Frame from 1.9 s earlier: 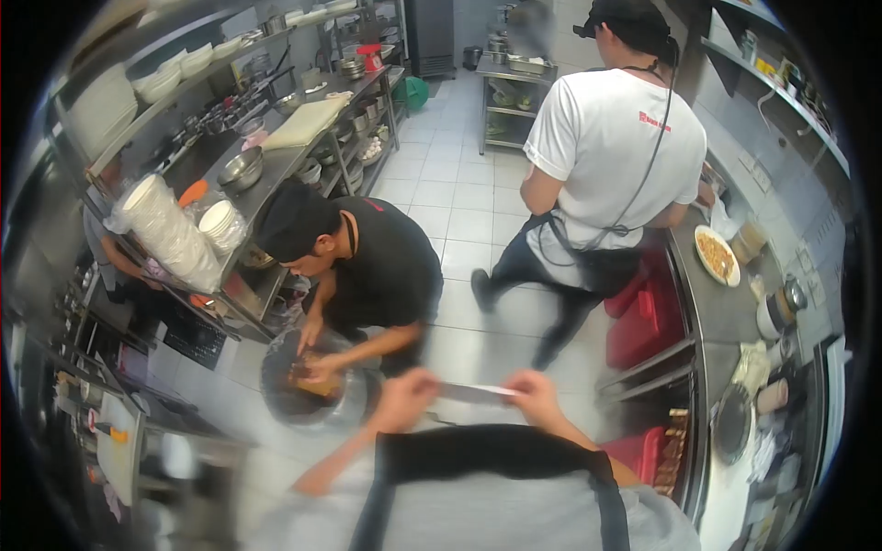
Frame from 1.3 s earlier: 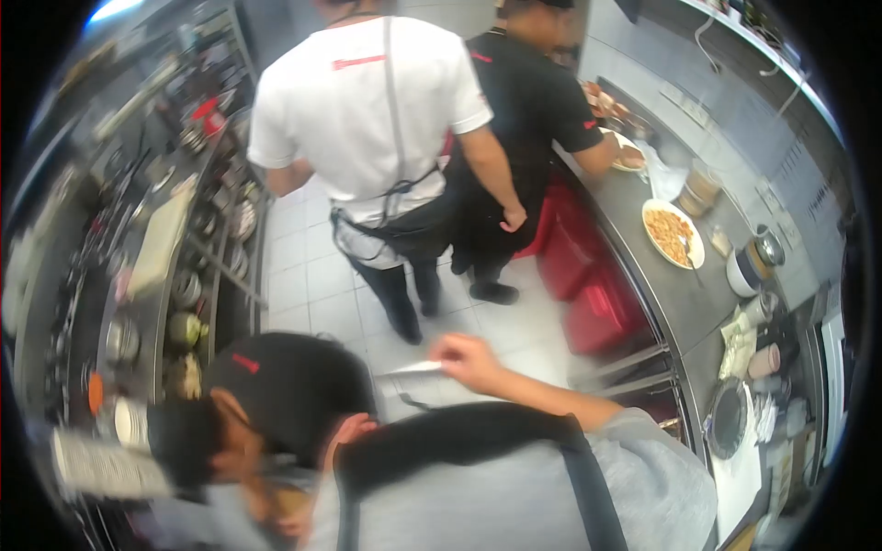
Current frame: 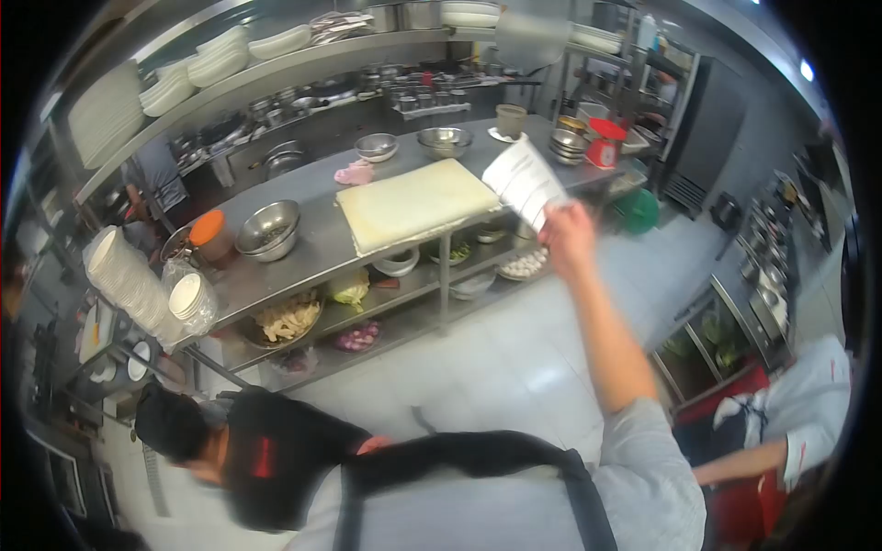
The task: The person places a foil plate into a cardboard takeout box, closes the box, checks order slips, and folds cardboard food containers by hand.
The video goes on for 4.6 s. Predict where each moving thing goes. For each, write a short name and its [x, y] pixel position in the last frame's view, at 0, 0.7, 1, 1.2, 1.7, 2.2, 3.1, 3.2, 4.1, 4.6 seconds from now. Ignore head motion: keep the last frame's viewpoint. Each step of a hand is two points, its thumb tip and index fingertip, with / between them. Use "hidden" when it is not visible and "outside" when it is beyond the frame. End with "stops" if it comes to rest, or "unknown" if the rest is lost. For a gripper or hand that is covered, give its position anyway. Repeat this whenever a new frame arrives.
white paper order slip: [524, 182] [471, 53] hidden hidden hidden hidden hidden hidden hidden hidden
left hand: [366, 437]/[381, 421] [404, 454]/[390, 455] [526, 486]/[516, 493] [523, 505]/[520, 511] outside outside unknown
right hand: [545, 208]/[552, 205] [471, 62]/[464, 63] [408, 183]/[402, 188] [406, 379]/[397, 384] outside outside unknown

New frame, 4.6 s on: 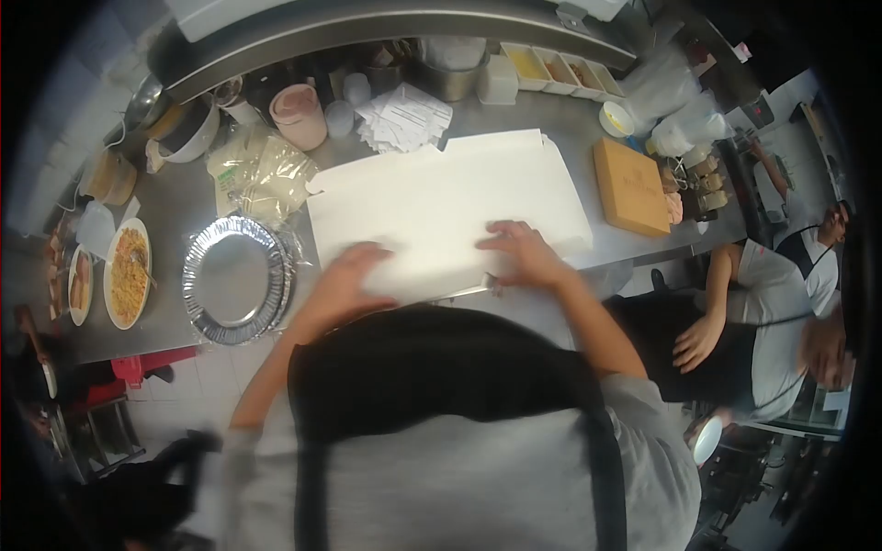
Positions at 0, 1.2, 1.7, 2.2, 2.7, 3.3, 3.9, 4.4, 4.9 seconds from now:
flat white cardboard box blank: [444, 216] [438, 216] [445, 215] [463, 209] [499, 213] [489, 208] [456, 219] [462, 222] [477, 225]
left hand: [383, 299]/[379, 258] [443, 243]/[432, 208] [358, 254]/[342, 226] [560, 235]/[554, 231] [583, 231]/[578, 226] [569, 245]/[569, 243] [578, 249]/[570, 212] [568, 283]/[562, 254] [545, 296]/[527, 285]
right hand: [505, 285]/[487, 249] [473, 234]/[466, 200] [558, 198]/[563, 173] [625, 200]/[614, 185] [616, 227]/[616, 221] [605, 230]/[607, 214] [553, 168]/[552, 162] [540, 146]/[547, 124] [567, 162]/[555, 152]

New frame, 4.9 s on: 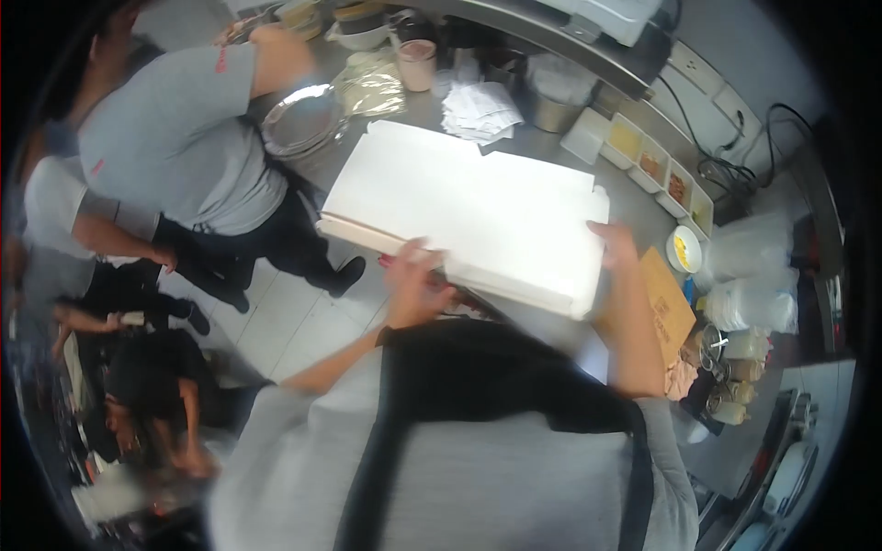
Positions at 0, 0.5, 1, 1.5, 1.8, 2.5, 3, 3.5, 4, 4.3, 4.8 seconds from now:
flat white cardboard box blank: [469, 216] [502, 200] [472, 182] [534, 204] [554, 209] [543, 213] [547, 208] [546, 207] [551, 203] [552, 195] [554, 181]
left hand: [448, 285]/[431, 250] [438, 235]/[425, 232] [398, 189]/[391, 153] [460, 207]/[463, 176] [450, 256]/[455, 221] [444, 294]/[474, 283] [450, 288]/[470, 271] [462, 284]/[471, 274] [487, 261]/[486, 249] [507, 278]/[519, 256] [520, 261]/[534, 229]
right hand: [586, 225]/[588, 217] [626, 263]/[639, 231] [620, 262]/[579, 240] [577, 269]/[589, 250] [574, 293]/[591, 276] [556, 287]/[582, 273] [502, 326]/[512, 304] [502, 316]/[511, 304] [518, 287]/[524, 294] [518, 291]/[524, 288] [520, 254]/[535, 235]

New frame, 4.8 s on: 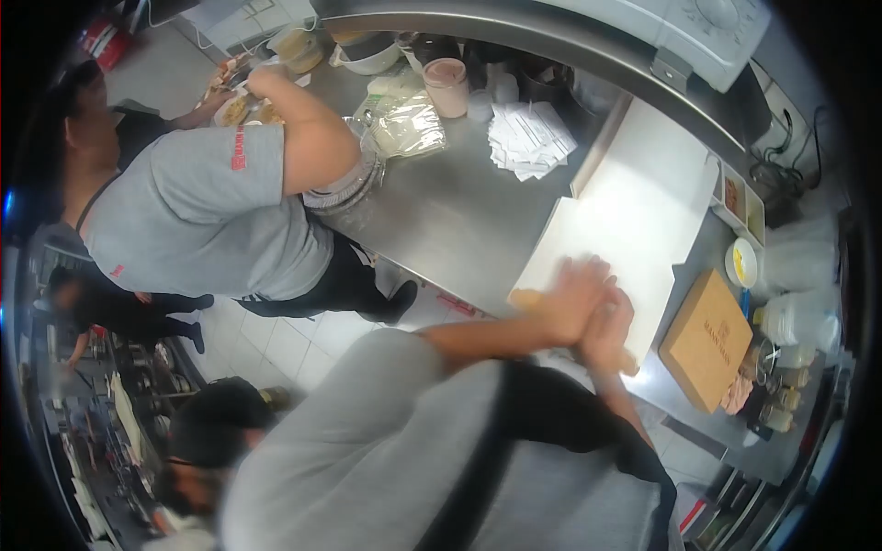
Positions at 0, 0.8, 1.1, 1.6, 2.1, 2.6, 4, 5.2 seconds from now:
flat white cardboard box blank: [627, 227] [630, 233] [632, 239] [550, 273] [527, 288] [564, 346] [586, 303] [629, 278]
left hand: [597, 316]/[609, 280] [558, 284]/[569, 249] [568, 341]/[587, 328] [412, 279]/[421, 258] [406, 291]/[394, 273] [480, 336]/[484, 319] [483, 378]/[503, 366] [535, 350]/[573, 308]
right hand: [598, 312]/[612, 290] [613, 308]/[633, 288] [638, 321]/[654, 304] [618, 383]/[631, 371] [603, 382]/[644, 368] [602, 451]/[618, 433] [546, 416]/[559, 401] [634, 356]/[664, 346]

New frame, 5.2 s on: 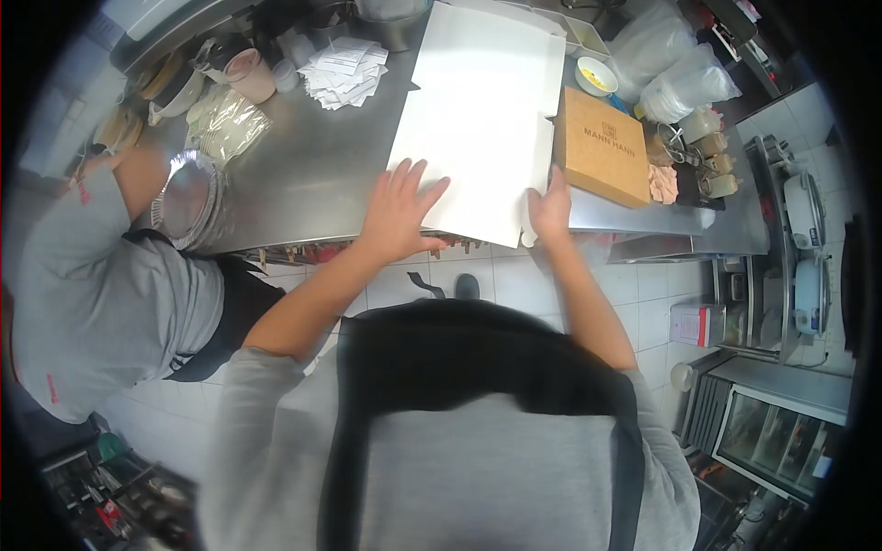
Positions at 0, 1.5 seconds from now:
left hand: [435, 233]/[441, 169] [429, 211]/[430, 204]
right hand: [535, 190]/[557, 165] [488, 220]/[488, 215]

